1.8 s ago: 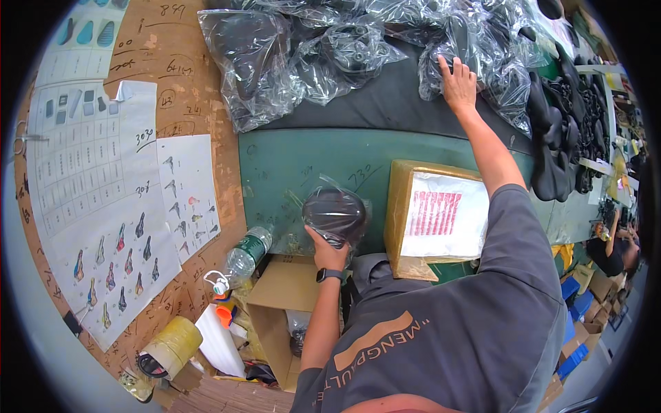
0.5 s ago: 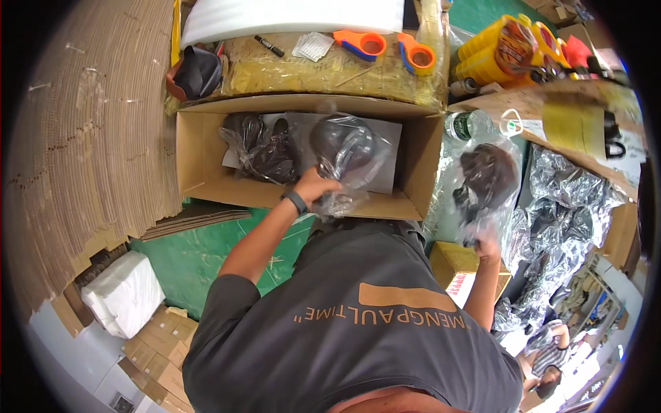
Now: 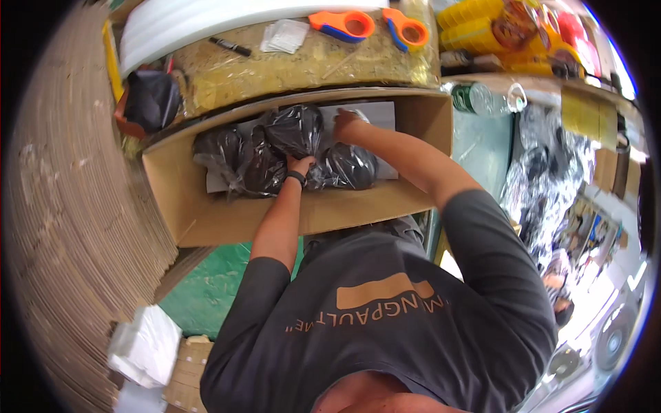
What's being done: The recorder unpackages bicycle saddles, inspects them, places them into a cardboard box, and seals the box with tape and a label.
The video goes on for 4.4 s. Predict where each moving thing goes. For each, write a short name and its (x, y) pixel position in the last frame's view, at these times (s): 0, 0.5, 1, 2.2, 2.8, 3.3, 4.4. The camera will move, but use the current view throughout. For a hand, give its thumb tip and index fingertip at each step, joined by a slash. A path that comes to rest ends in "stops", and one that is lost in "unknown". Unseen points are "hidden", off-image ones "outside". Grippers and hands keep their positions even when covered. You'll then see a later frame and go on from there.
bagged black saddle: (294, 131) (263, 131) hidden hidden hidden hidden hidden
bagged black saddle: (347, 165) (372, 184) (422, 192) (435, 252) hidden hidden hidden
clear plastic bag: hidden (539, 198) (522, 198) (555, 226) (459, 318) (464, 255) hidden
cardboard tray of plastic bags: (473, 242) (473, 242) (473, 242) (473, 242) (473, 242) (472, 249) (478, 256)
black bicycle saddle: (468, 301) (468, 301) (468, 301) (468, 301) (468, 301) (465, 300) (429, 297)
left hand: (311, 160)/(292, 148) (282, 145)/(270, 133) (436, 201)/(449, 176) (426, 277)/(433, 264) (453, 311)/(455, 303) (479, 250)/(489, 240) (458, 259)/(457, 257)
right hand: (342, 137)/(341, 132) (371, 184)/(369, 160) (514, 220)/(517, 221) (531, 234)/(534, 231) (446, 319)/(451, 319) (471, 294)/(479, 296) (429, 311)/(424, 309)

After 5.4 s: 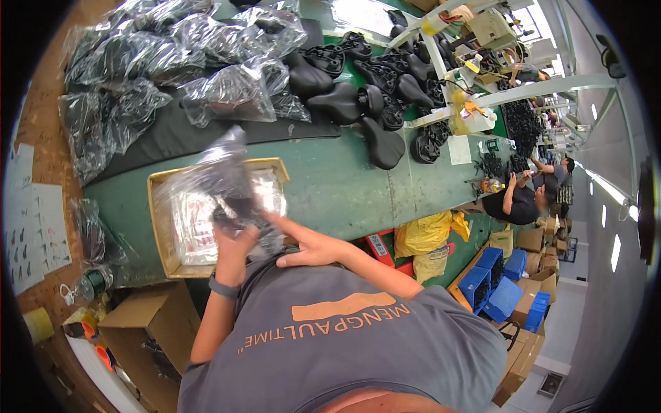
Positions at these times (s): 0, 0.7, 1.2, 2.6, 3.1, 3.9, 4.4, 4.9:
black bicycle saddle: (233, 201) (125, 211) stops
black bicycle saddle: (383, 145) (384, 148) (342, 214) (290, 202) (270, 109) hidden hidden hidden
black bicycle saddle: (338, 103) (338, 103) (338, 103) (338, 103) (338, 103) (348, 184) (317, 209) (261, 208)
clear plastic bag: (215, 181) (125, 209) stops
clear plastic bag: hidden (224, 219) (225, 215) (260, 192) (243, 107) hidden hidden hidden
left hand: (246, 223)/(231, 206) (264, 208)/(259, 209) (267, 211)/(261, 211) (255, 213)/(255, 214) (205, 80)/(210, 84) (269, 210)/(263, 211) (256, 213)/(257, 212) (246, 217)/(249, 213)
right hand: (283, 254)/(271, 212) (358, 143)/(367, 131) (350, 234)/(358, 227) (324, 230)/(307, 211) (300, 128)/(293, 126) (363, 209)/(373, 197) (323, 246)/(325, 231) (290, 227)/(280, 200)

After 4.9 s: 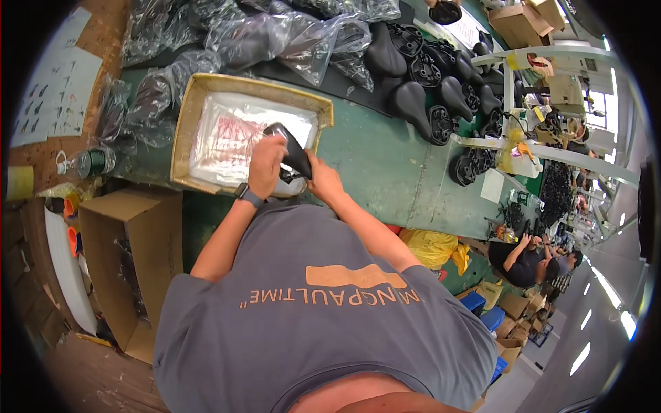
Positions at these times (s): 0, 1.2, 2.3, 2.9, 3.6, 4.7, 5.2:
black bicycle saddle: (413, 106) (404, 137) (285, 148) (195, 16) hidden hidden hidden
black bicycle saddle: (441, 124) (441, 124) (441, 124) (435, 132) (347, 174) (289, 162) (310, 135)
clear plastic bag: hidden (255, 143) (251, 141) (173, 20) hidden hidden hidden
clear plastic bag: hidden hidden hidden hidden (249, 147) (248, 146) (300, 108)
left hand: (274, 147)/(278, 145) (299, 154)/(293, 152) (278, 153)/(280, 153) (95, 20)/(102, 11) (293, 162)/(287, 158) (269, 140)/(271, 139) (294, 136)/(299, 137)
right hand: (309, 179)/(311, 149) (393, 148)/(410, 147) (301, 181)/(308, 145) (443, 127)/(458, 129) (381, 169)/(388, 166) (304, 187)/(312, 164) (333, 149)/(312, 163)

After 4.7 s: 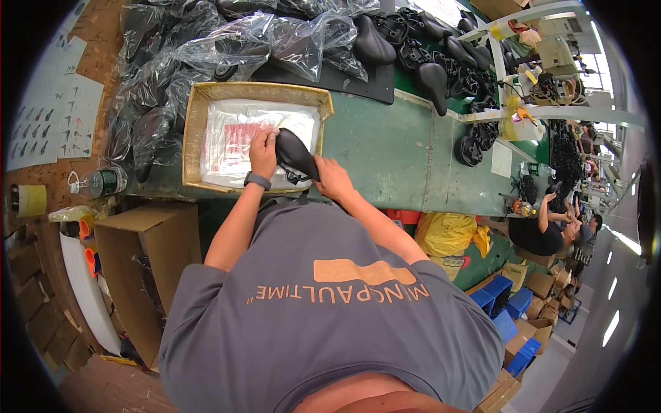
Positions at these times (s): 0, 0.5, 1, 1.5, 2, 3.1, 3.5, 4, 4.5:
black bicycle saddle: (295, 155) (304, 128) (197, 4) hidden hidden hidden hidden hidden hidden
black bicycle saddle: (434, 84) (434, 84) (422, 81) (421, 93) (423, 97) (297, 144) (287, 148) (140, 77) hidden
clear plastic bag: (254, 145) (295, 89) (189, 1) hidden hidden hidden hidden hidden hidden
clear plastic bag: hidden hidden hidden (263, 143) (255, 148) (246, 143) (265, 140) (130, 76) hidden
left hand: (273, 136)/(275, 135) (293, 114)/(298, 115) (159, 10)/(154, 7) (308, 145)/(300, 143) (299, 160)/(291, 156) (260, 144)/(263, 144) (248, 156)/(253, 157) (85, 45)/(88, 46) (284, 160)/(287, 152)
right hand: (315, 178)/(319, 155) (335, 130)/(317, 148) (420, 106)/(447, 96) (392, 139)/(412, 139) (405, 104)/(416, 112) (305, 175)/(315, 148) (308, 163)/(304, 151) (421, 140)/(431, 137) (456, 152)/(473, 145)

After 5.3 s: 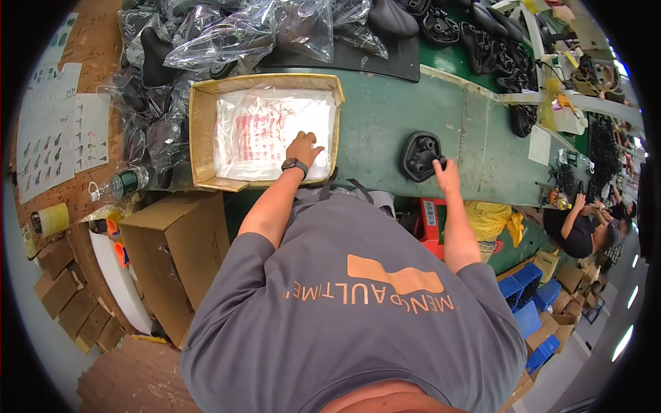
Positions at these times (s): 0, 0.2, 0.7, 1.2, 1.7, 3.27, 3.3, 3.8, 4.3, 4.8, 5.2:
black bicycle saddle: (422, 156) (409, 170) (387, 159) (387, 142) (363, 135) hidden hidden hidden hidden hidden hidden
black bicycle saddle: (391, 18) (391, 18) (391, 18) (391, 18) (391, 18) (391, 18) (391, 18) (385, 141) (339, 133) (305, 131) (142, 107)
clear plastic bag: (272, 132) (275, 133) (272, 132) (270, 137) (293, 157) hidden hidden hidden hidden hidden hidden
clear plastic bag: hidden hidden hidden hidden hidden (279, 137) (276, 137) (273, 135) (271, 131) (270, 132) (132, 97)
left hand: (321, 146)/(314, 144) (315, 141)/(313, 142) (316, 146)/(313, 145) (317, 153)/(318, 150) (253, 138)/(261, 134) (330, 144)/(324, 138) (323, 141)/(319, 139) (326, 138)/(319, 136) (299, 136)/(301, 140) (260, 144)/(263, 143) (73, 103)/(78, 96)
right hand: (436, 161)/(445, 162) (423, 182)/(435, 180) (386, 158)/(378, 162) (384, 156)/(379, 157) (365, 184)/(358, 166) (394, 162)/(397, 155) (392, 161)/(404, 144) (375, 170)/(390, 158) (334, 171)/(349, 151) (314, 160)/(315, 144) (421, 121)/(419, 118)

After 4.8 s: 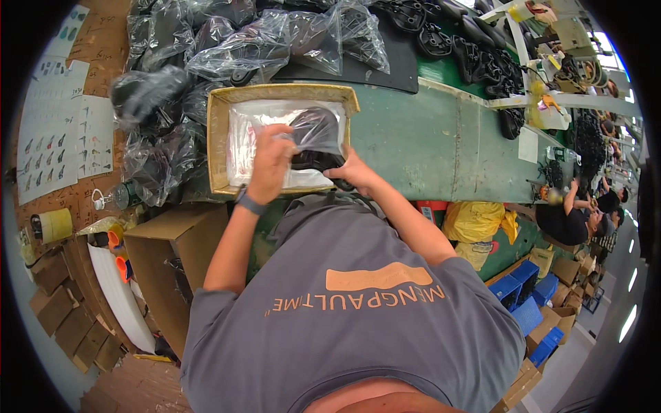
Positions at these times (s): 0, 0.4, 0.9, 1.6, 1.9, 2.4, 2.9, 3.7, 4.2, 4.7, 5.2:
black bicycle saddle: (316, 140) (152, 114) hidden hidden hidden hidden hidden hidden hidden hidden hidden
black bicycle saddle: (510, 121) (510, 121) (512, 118) (448, 146) (421, 164) (407, 155) (390, 229) (468, 182) (506, 180) (536, 176) (530, 178)
clear plastic bag: (299, 136) (150, 99) hidden hidden hidden hidden hidden hidden hidden hidden hidden
left hand: (290, 148)/(292, 147) (88, 97)/(93, 91) (270, 142)/(261, 135) (325, 157)/(315, 156) (320, 156)/(313, 155) (331, 153)/(321, 150) (329, 146)/(325, 147) (439, 179)/(425, 105) (482, 151)/(480, 115) (519, 182)/(535, 141) (326, 120)/(318, 123)
right hand: (331, 166)/(330, 151) (423, 128)/(420, 126) (507, 128)/(517, 126) (455, 144)/(461, 136) (432, 184)/(428, 161) (416, 171)/(397, 173) (416, 252)/(405, 255) (463, 192)/(404, 194) (474, 184)/(434, 179) (491, 183)/(463, 169) (483, 213)/(465, 182)

